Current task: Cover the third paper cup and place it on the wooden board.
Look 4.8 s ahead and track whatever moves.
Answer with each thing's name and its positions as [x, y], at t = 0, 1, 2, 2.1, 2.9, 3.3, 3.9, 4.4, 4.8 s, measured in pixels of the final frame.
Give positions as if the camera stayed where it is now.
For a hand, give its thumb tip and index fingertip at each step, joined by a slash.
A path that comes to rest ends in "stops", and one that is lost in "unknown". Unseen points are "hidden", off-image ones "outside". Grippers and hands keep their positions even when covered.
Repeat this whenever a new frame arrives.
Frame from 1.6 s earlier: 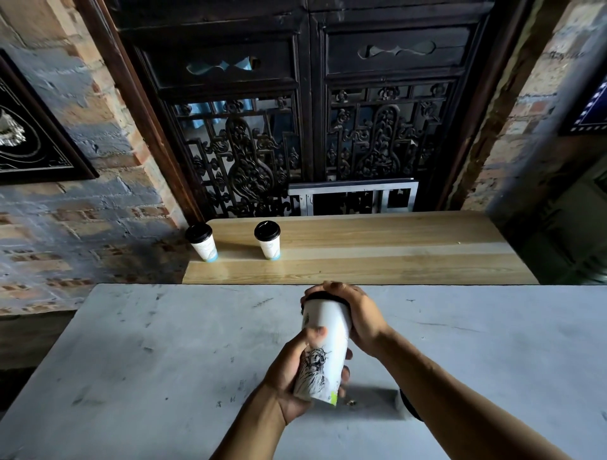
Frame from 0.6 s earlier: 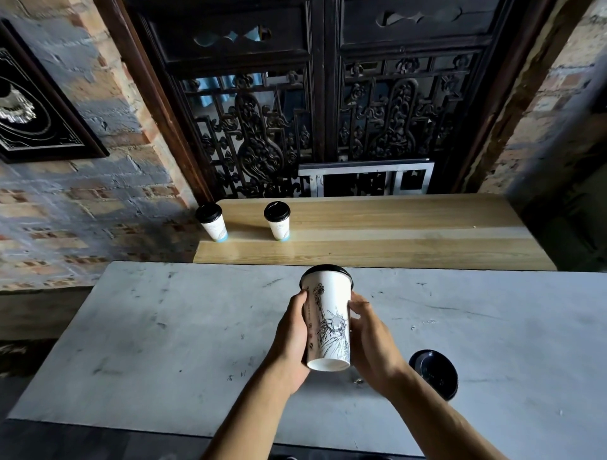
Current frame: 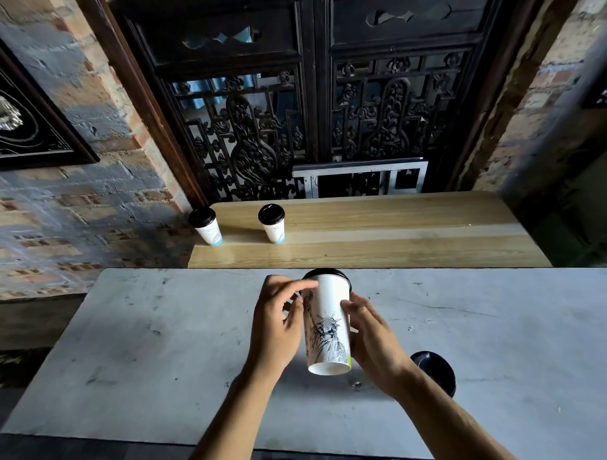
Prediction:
left hand: [295, 296]/[313, 282] [297, 306]/[310, 293] [299, 304]/[304, 297] [298, 305]/[304, 294] [300, 313]/[311, 299] [305, 313]/[305, 301] [301, 315]/[302, 309] [300, 314]/[303, 304] [294, 323]/[301, 302]
right hand: [342, 306]/[336, 297] [348, 315]/[336, 293] [343, 314]/[342, 284] [342, 313]/[341, 283] [342, 304]/[338, 280] [347, 312]/[341, 286] [350, 321]/[341, 287] [346, 315]/[336, 297] [343, 316]/[335, 306]

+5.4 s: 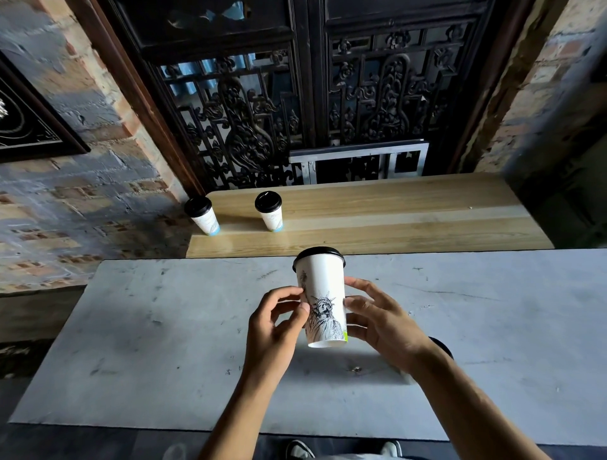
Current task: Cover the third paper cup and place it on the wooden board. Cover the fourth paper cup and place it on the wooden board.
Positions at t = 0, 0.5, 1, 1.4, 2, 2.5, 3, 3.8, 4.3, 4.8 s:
white printed paper cup with black lid: [322, 297] [306, 271] [322, 232] [327, 203] [332, 203] stops
white printed paper cup with black lid: [427, 361] [427, 361] [427, 361] [427, 361] [427, 361] [427, 361] [427, 361] [427, 361] [439, 355] [448, 311]
left hand: [303, 306]/[302, 295] [296, 294]/[288, 271] [318, 251]/[313, 233] [322, 227]/[318, 208] [327, 225]/[323, 210] [326, 233]/[313, 212] [334, 253]/[327, 235] [409, 393]/[400, 350] [456, 385]/[437, 353] [467, 325]/[441, 295]
right hand: [344, 305]/[338, 284] [326, 286]/[316, 275] [333, 247]/[332, 235] [333, 220]/[331, 209] [339, 220]/[336, 208] [344, 228]/[351, 209] [357, 244]/[362, 232] [420, 373]/[414, 333] [459, 370]/[433, 325] [460, 281]/[431, 273]

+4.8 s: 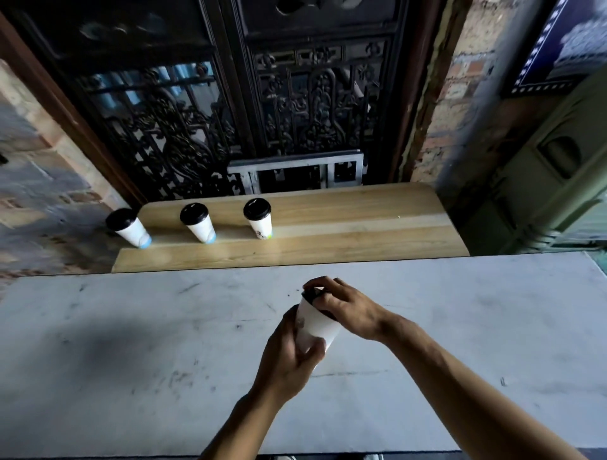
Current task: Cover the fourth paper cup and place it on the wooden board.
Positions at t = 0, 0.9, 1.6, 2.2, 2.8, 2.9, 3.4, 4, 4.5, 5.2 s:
white printed paper cup with black lid: [316, 324] [306, 305] [306, 314] [311, 322] [310, 337] [310, 338] [310, 334] [316, 330] [311, 321] [307, 322]
left hand: [326, 338]/[312, 309] [320, 331]/[300, 303] [290, 293]/[312, 305] [287, 299]/[293, 301] [279, 317]/[295, 302] [280, 319]/[295, 305] [288, 318]/[288, 309] [278, 327]/[292, 310] [284, 313]/[287, 308] [276, 330]/[289, 311]
right hand: [318, 296]/[302, 288] [307, 267]/[285, 274] [314, 294]/[318, 271] [320, 296]/[309, 291] [317, 308]/[301, 307] [322, 308]/[300, 309] [337, 324]/[327, 299] [339, 309]/[332, 299] [332, 314]/[324, 294] [325, 312]/[322, 292]

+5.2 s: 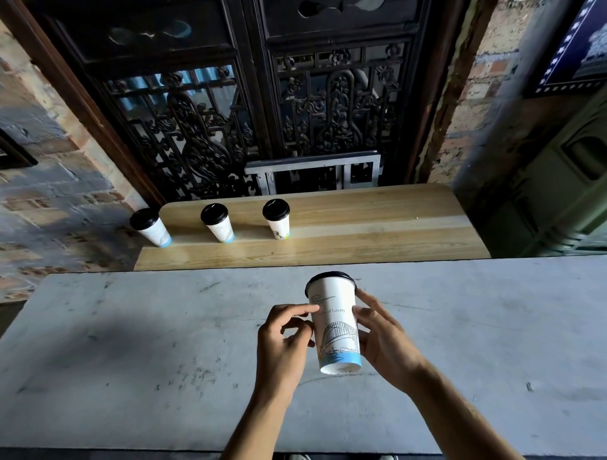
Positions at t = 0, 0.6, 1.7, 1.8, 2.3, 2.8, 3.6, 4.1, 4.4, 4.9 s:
white printed paper cup with black lid: [335, 322] [334, 321] [337, 322] [337, 323] [334, 323] [331, 320] [318, 308] [324, 287] [334, 250] [335, 219]
left hand: [304, 329]/[319, 311] [312, 317]/[312, 315] [304, 333]/[313, 304] [304, 337]/[318, 304] [313, 324]/[318, 309] [308, 327]/[309, 309] [302, 329]/[300, 307] [313, 313]/[305, 287] [330, 272]/[319, 250] [334, 238]/[325, 222]
right hand: [352, 312]/[348, 292] [359, 323]/[349, 291] [360, 312]/[351, 291] [355, 312]/[348, 293] [358, 313]/[344, 297] [350, 320]/[345, 297] [330, 331]/[338, 284] [329, 321]/[336, 286] [335, 280]/[344, 254] [339, 236]/[342, 220]

